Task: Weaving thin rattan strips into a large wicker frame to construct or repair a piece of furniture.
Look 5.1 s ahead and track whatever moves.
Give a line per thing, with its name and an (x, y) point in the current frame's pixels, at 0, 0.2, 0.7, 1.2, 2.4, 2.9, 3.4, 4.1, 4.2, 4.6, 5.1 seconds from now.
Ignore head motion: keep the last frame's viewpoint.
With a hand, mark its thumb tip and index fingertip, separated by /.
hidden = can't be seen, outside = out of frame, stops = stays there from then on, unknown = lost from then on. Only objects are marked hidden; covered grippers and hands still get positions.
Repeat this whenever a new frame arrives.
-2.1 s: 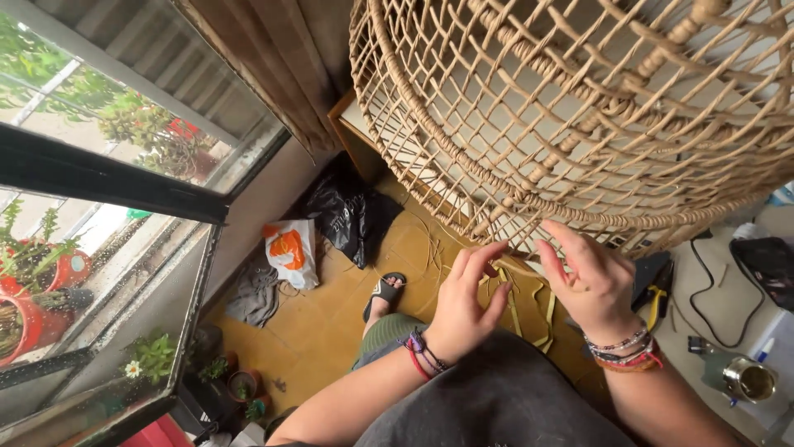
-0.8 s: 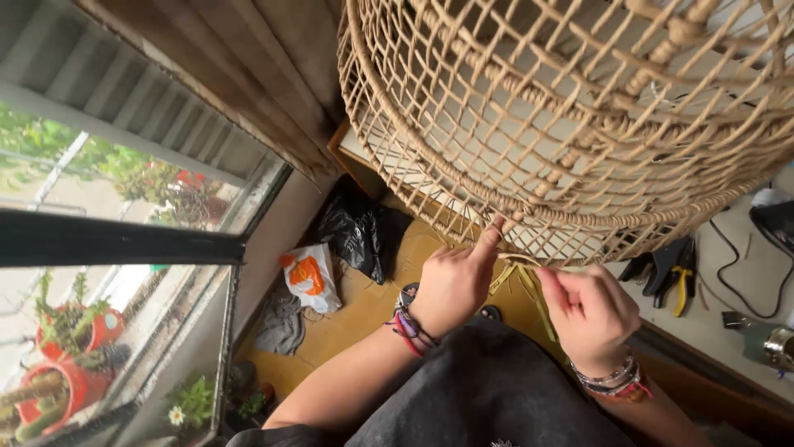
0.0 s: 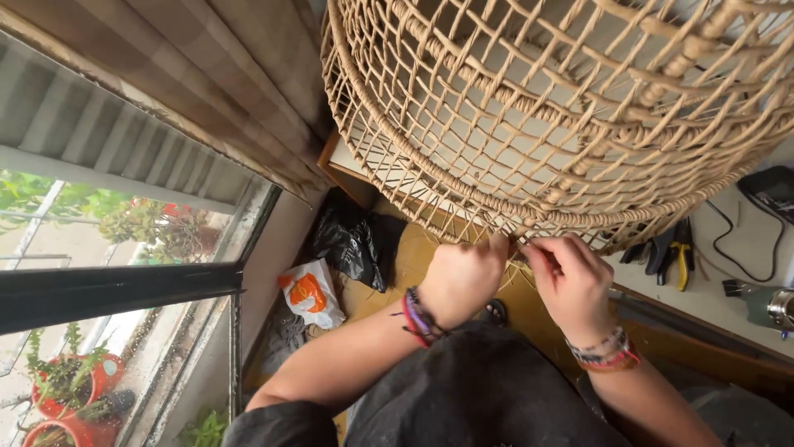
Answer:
long thin rattan strip: (516, 252) (513, 270) (513, 280) (494, 303) (466, 310) (454, 311) (470, 301) (467, 323) (459, 310) (480, 330) (493, 333)
left hand: (494, 253)/(498, 258) (516, 307)/(511, 303) (489, 247)/(516, 263) (477, 319)/(480, 338) (466, 262)/(500, 254) (467, 243)/(499, 248) (478, 278)/(473, 294) (432, 322)/(448, 335) (454, 255)/(486, 271) (439, 358)/(452, 383) (445, 366)/(455, 386)
right hand: (527, 243)/(537, 245) (537, 281)/(536, 262) (544, 305)/(535, 296) (515, 312)/(504, 322) (461, 362)/(468, 381) (449, 346)/(454, 375) (462, 317)/(459, 346) (518, 288)/(476, 313) (444, 359)/(437, 375) (530, 279)/(492, 259) (522, 279)/(481, 268)

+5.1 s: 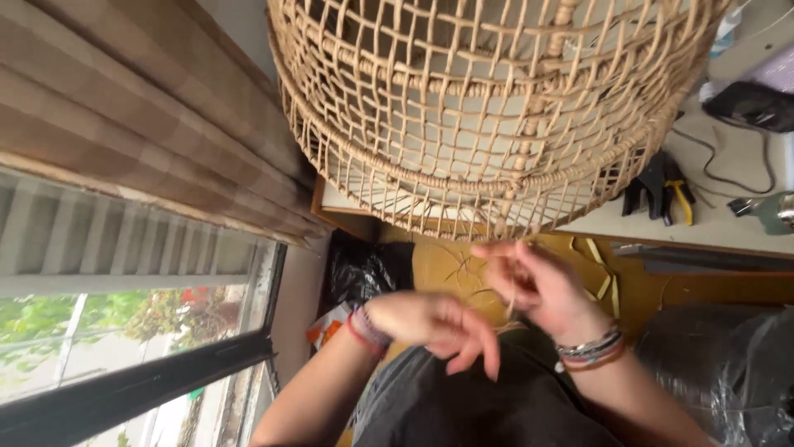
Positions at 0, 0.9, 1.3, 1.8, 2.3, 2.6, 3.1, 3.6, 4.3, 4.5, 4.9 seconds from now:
long thin rattan strip: (510, 308) (526, 323) (503, 303) (509, 244) (514, 232) (483, 242) (449, 251) (495, 228) (499, 264) (506, 272) (505, 265)
left hand: (475, 352)/(491, 371) (480, 373)/(507, 393) (482, 376)/(515, 405) (479, 238)/(498, 233) (476, 241)/(494, 241) (468, 271)/(477, 290) (403, 291)/(406, 303) (478, 237)/(487, 237) (471, 265)/(485, 266) (477, 240)/(487, 247) (488, 247)/(495, 257)
right hand: (520, 249)/(480, 250) (515, 247)/(483, 245) (495, 278)/(466, 300) (523, 270)/(527, 258) (546, 210)/(536, 233) (541, 212)/(527, 221) (525, 239)/(535, 218) (509, 235)/(507, 227) (509, 218)/(503, 218) (510, 219)/(505, 221) (506, 221)/(519, 222)

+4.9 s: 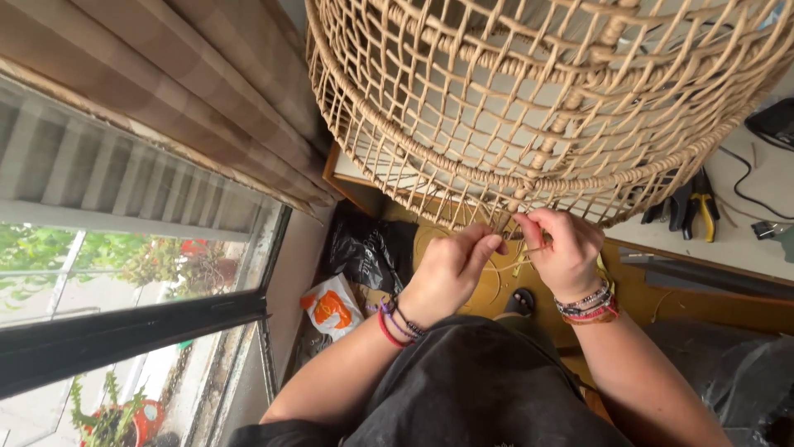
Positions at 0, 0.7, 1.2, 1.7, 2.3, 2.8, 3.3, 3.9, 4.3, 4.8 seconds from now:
large woven wicker frame: (531, 94) (531, 94) (531, 94) (527, 81) (530, 68) (531, 80) stops
long thin rattan strip: (511, 258) (513, 259) (534, 267) (517, 304) (448, 245) (415, 208) (424, 207) (466, 238) (448, 211) (452, 202)
left hand: (497, 238)/(502, 249) (506, 246)/(505, 252) (534, 318)/(521, 315) (503, 227)/(480, 219) (431, 195)/(417, 186) (439, 252)/(442, 240) (411, 197)/(406, 201) (465, 239)/(459, 242) (451, 225)/(438, 236) (432, 186)/(432, 189)
right hand: (519, 213)/(532, 216) (518, 211)/(535, 216) (514, 228)/(502, 228) (511, 227)/(500, 246) (463, 220)/(451, 239) (441, 264)/(428, 246) (446, 221)/(440, 188) (489, 238)/(471, 230) (467, 221)/(462, 182) (481, 218)/(472, 212)

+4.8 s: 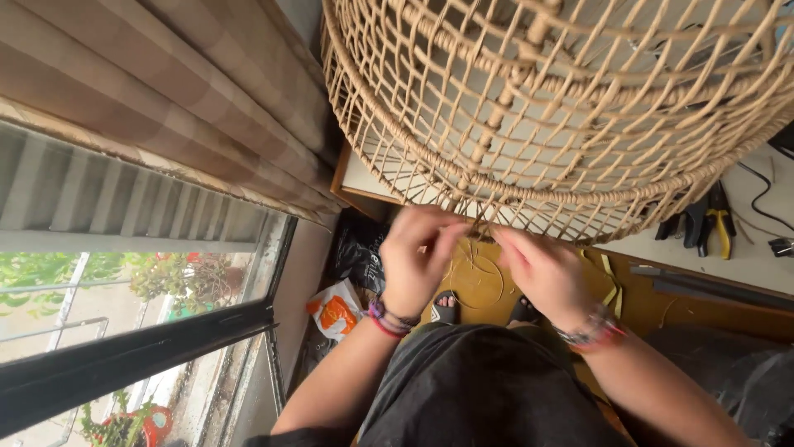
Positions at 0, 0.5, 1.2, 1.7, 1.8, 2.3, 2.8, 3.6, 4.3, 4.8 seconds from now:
large woven wicker frame: (548, 106) (548, 106) (548, 106) (548, 106) (548, 106) (548, 106) (548, 106) (567, 80) (568, 98) (565, 105)
long thin rattan strip: (479, 231) (504, 233) (548, 244) (594, 263) (607, 251) (600, 240) (628, 227) (664, 225) (635, 247) (659, 253)
left hand: (463, 219)/(462, 222) (505, 243)/(497, 246) (543, 253)/(532, 267) (593, 260)/(565, 264) (608, 250)/(594, 258) (593, 234)/(561, 241) (623, 228)/(614, 255) (601, 245)/(593, 233) (537, 254)/(534, 241) (527, 264)/(527, 249)
right hand: (504, 244)/(496, 238) (526, 258)/(523, 217) (568, 264)/(560, 221) (627, 272)/(619, 269) (622, 258)/(609, 253) (620, 237)/(612, 235) (641, 233)/(626, 199) (675, 238)/(676, 216) (681, 245)/(669, 244) (699, 266)/(688, 271)

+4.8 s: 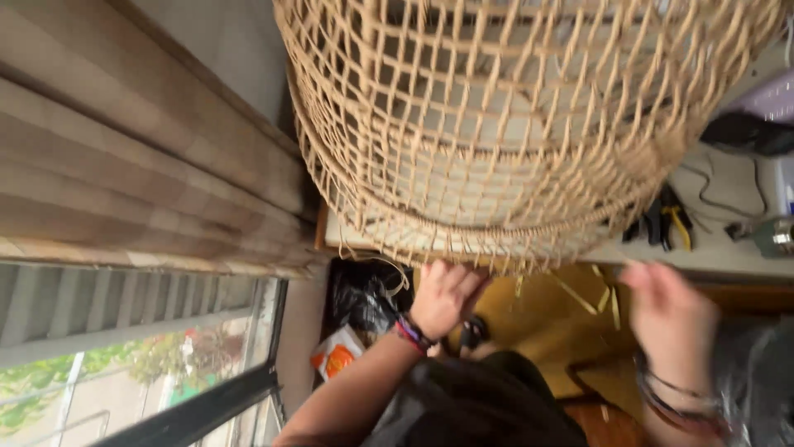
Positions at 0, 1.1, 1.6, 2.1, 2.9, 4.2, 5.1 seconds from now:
long thin rattan strip: (602, 263) (529, 286) (555, 285) (525, 266) (540, 263) (524, 275) (521, 261)
left hand: (488, 284)/(486, 271) (476, 283)/(458, 288) (486, 284)/(478, 281) stops
right hand: (635, 272)/(629, 277) (573, 257)/(580, 270) (588, 252)/(598, 245) (533, 266)/(542, 262) (559, 263)/(556, 256) (525, 264)/(531, 257) (521, 262)/(524, 259)

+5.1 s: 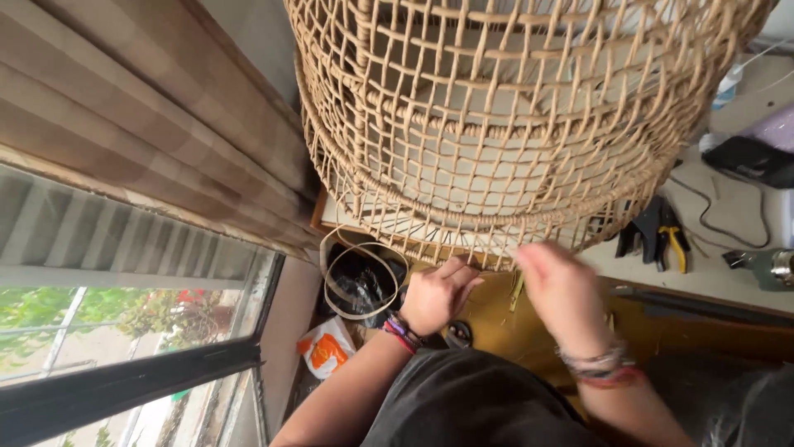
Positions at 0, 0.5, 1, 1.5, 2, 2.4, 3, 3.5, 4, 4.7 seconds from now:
long thin rattan strip: (515, 257) (567, 250) (592, 347) (538, 328) (541, 269) (580, 318) (540, 297) (592, 329) (600, 312) (573, 312)
right hand: (515, 258)/(518, 255) (588, 263)/(585, 247) (653, 259)/(664, 258) (545, 275)/(550, 259) (559, 265)/(567, 258) (595, 266)/(611, 257) (550, 257)/(548, 249) (638, 254)/(643, 255) (652, 256)/(646, 262) (589, 251)/(598, 242)

